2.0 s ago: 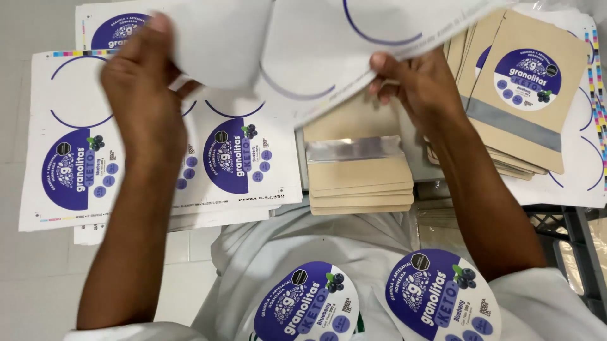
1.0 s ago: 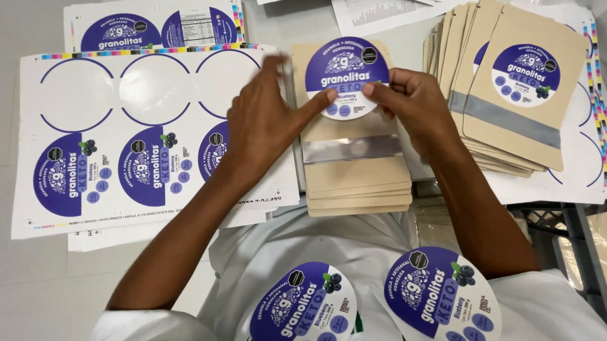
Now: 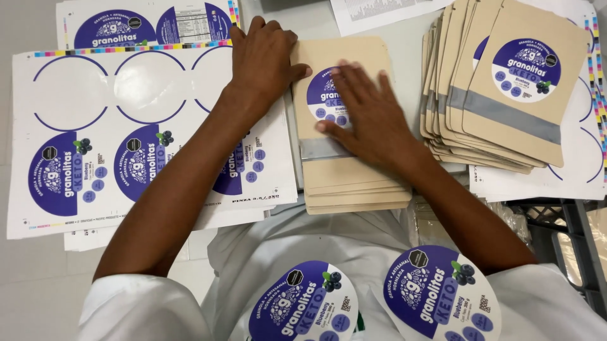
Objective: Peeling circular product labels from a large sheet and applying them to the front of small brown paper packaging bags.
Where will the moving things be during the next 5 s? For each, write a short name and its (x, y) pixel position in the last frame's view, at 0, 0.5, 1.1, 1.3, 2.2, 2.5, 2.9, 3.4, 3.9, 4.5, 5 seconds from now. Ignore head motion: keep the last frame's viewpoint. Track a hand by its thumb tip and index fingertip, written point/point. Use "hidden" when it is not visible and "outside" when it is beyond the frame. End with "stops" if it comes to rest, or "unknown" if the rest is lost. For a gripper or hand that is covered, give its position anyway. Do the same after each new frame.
round purple granola label: (339, 98) (352, 86) (510, 60) (510, 60) (510, 60) (510, 60) (510, 60) hidden hidden hidden hidden
round purple granola label: (303, 307) (303, 307) (285, 183) (318, 120) (342, 101) (341, 102) (346, 95) (518, 43) (503, 52) stops
round purple granola label: (441, 296) (441, 296) (441, 296) (441, 296) (441, 296) (441, 296) (441, 296) (422, 295) (348, 135) (350, 88) (342, 96)
brown paper bag with window strip: (347, 114) (356, 92) (508, 78) (508, 78) (508, 78) (508, 78) (508, 78) hidden hidden hidden hidden
brown paper bag with window strip: hidden hidden (348, 116) (348, 116) (348, 116) (348, 116) (350, 102) (513, 58) (509, 72) stops
left hand: (310, 70)/(289, 47) (302, 41)/(283, 8) (296, 149)/(301, 140) (347, 106)/(360, 87) (318, 109)/(298, 102) (311, 72)/(291, 61) (312, 48)/(299, 23) (434, 262)/(437, 255) (363, 120)/(391, 105) (326, 99)/(310, 107) (313, 72)/(297, 43)
right hand: (319, 124)/(331, 72) (390, 115)/(403, 102) (458, 81)/(458, 80) (350, 126)/(356, 129) (377, 111)/(387, 109) (316, 132)/(320, 82) (375, 144)/(398, 102) (564, 84)/(583, 85) (376, 129)/(380, 127) (365, 105)/(379, 109) (351, 115)/(367, 79)

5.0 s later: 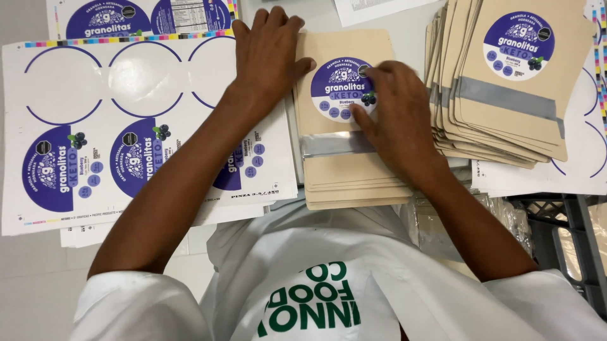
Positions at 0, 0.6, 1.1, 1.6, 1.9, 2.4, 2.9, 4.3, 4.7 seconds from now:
white label backing sheet: (149, 129) (149, 129) (140, 116) (225, 89) (252, 99) (268, 86) (295, 79) (308, 68) (374, 36)
round purple granola label: (343, 89) (361, 69) (543, 56) stops
round purple granola label: (234, 156) (234, 156) (227, 138) (307, 90) (330, 110) (445, 272) (437, 301) stops
round purple granola label: (147, 158) (147, 158) (158, 154) (222, 118) (257, 128) (275, 114) (297, 113) (293, 303) (293, 303)
round purple granola label: (64, 168) (64, 168) (53, 164) (153, 138) (176, 133) (197, 141) (226, 145) (269, 119) (286, 62)
brown paper bag with window strip: (349, 107) (363, 84) (535, 72) stops
left hand: (312, 64)/(297, 35) (303, 12)/(291, 3) (240, 50)/(221, 8) unknown
right hand: (352, 109)/(368, 72) (398, 107)/(415, 93) (574, 63)/(582, 52) (345, 121)/(339, 113) (361, 121)/(347, 112) (398, 110)/(395, 114) (329, 123)/(320, 119) (311, 135)/(311, 127) (349, 82)/(353, 88)

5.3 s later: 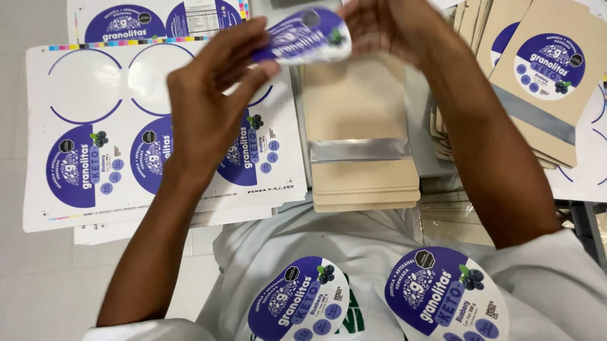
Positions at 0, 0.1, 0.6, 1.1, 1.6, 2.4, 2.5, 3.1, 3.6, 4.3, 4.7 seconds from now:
round purple granola label: (446, 296) (446, 296) (446, 296) (446, 296) (446, 296) (446, 296) (446, 296) (446, 296) (446, 296) (446, 296) (467, 244)
round purple granola label: (298, 302) (298, 302) (298, 302) (298, 302) (298, 302) (288, 176) (315, 155) (356, 98) (352, 106) (455, 38) (520, 47)
round purple granola label: (303, 38) (321, 59) (362, 92) (355, 103) (354, 104) (521, 56) (521, 56) (521, 56) (521, 56) (521, 56) hidden
brown paper bag with window strip: hidden hidden hidden hidden hidden (357, 116) (357, 116) (357, 116) (357, 116) (456, 63) (517, 67)
left hand: (275, 69)/(261, 24) (300, 95)/(288, 35) (335, 101)/(318, 111) (325, 97)/(307, 76) (322, 74)/(311, 43) (302, 154)/(311, 142) (334, 129)/(347, 117) (334, 104)/(317, 109) (324, 73)/(308, 57) (389, 124)/(377, 93) (432, 201)/(437, 197)
right hand: (365, 11)/(337, 39) (352, 47)/(338, 58) (370, 100)/(381, 105) (373, 111)/(396, 90) (351, 168)/(349, 120) (470, 93)/(467, 86) (392, 128)/(390, 121) (371, 111)/(385, 116) (345, 120)/(356, 80) (504, 84)/(518, 78) (558, 67)/(568, 65)

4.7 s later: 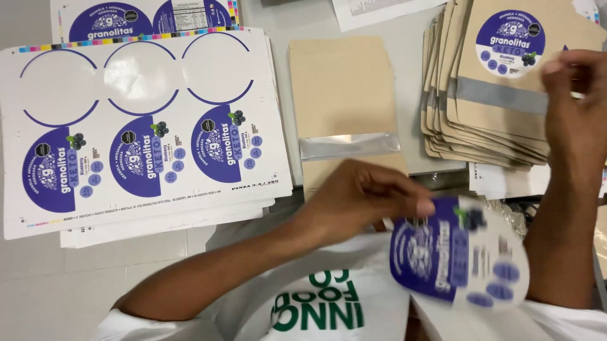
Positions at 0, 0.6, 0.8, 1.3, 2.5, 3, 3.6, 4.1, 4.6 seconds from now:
white label backing sheet: (142, 130) (142, 130) (142, 130) (142, 130) (140, 124) (238, 102) (267, 94) (289, 86) (298, 87)
round purple granola label: (459, 253) (349, 87) (346, 90) (340, 99) (518, 65) stops
round purple granola label: (228, 143) (228, 143) (228, 143) (228, 143) (226, 136) (313, 105) (280, 52) (420, 282) (420, 282)
round purple granola label: (148, 155) (148, 155) (148, 155) (148, 155) (156, 156) (229, 126) (261, 128) (294, 114) (295, 111)
round purple granola label: (64, 170) (64, 170) (64, 170) (64, 170) (50, 173) (158, 145) (172, 146) (219, 139) (225, 142)
brown paper bag with window strip: (345, 112) (345, 112) (345, 112) (345, 112) (514, 80) stops
left hand: (423, 204)/(428, 198) (327, 93)/(305, 98) (322, 95)/(306, 102) (313, 81)/(293, 59) (227, 57)/(200, 14) unknown
right hand: (545, 66)/(554, 64) (369, 93)/(374, 102) (362, 103)/(374, 108) (358, 106)/(381, 86) (570, 70)/(573, 65) (344, 132)/(340, 123) (377, 131)/(366, 125) (408, 110)/(385, 106) (331, 132)/(323, 123)

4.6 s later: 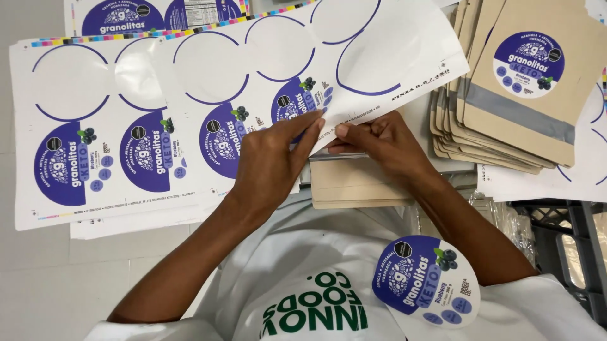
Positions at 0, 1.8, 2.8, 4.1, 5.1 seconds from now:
white label backing sheet: (308, 85) outside hidden hidden hidden
round purple granola label: (303, 109) (306, 303) stops
round purple granola label: (234, 139) (195, 10) (358, 88) (343, 77) (541, 34)
brown paper bag with window strip: (358, 163) (358, 163) (358, 163) (344, 91) (532, 59)
left hand: (318, 124)/(321, 115) outside/(166, 12) (324, 97)/(315, 101) (304, 59)/(294, 56) (318, 264)/(323, 257)
right hand: (339, 130)/(331, 121) outside (373, 103)/(378, 91) (324, 136)/(315, 93) (576, 80)/(599, 62)

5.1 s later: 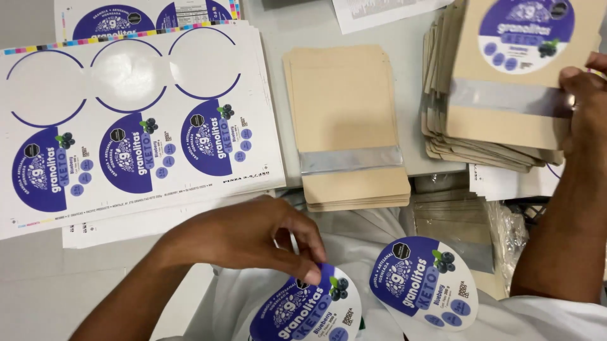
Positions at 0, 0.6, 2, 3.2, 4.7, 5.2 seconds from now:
round purple granola label: (423, 284) (423, 284) (423, 284) (348, 129) (351, 95) (531, 61)
round purple granola label: (305, 309) (323, 124) (342, 110) (515, 59) (515, 59) hidden
round purple granola label: (525, 34) (512, 59) (512, 59) hidden hidden hidden
brown paper bag with window strip: (517, 59) (509, 77) (509, 77) hidden hidden hidden
brown paper bag with window strip: (345, 121) (345, 121) (346, 123) (517, 77) (517, 77) hidden
brown paper bag with window strip: hidden hidden hidden (346, 120) (355, 104) (524, 78)
left hand: (315, 270)/(320, 263) (342, 110)/(343, 57) (308, 68)/(301, 43) (366, 108)/(373, 66) (303, 44)/(291, 20) (219, 32)/outside
right hand: (560, 78)/(581, 60) (356, 125)/(358, 126) (349, 173)/(345, 132) (374, 129)/(376, 127) (397, 112)/(414, 107) (533, 69)/(547, 63)

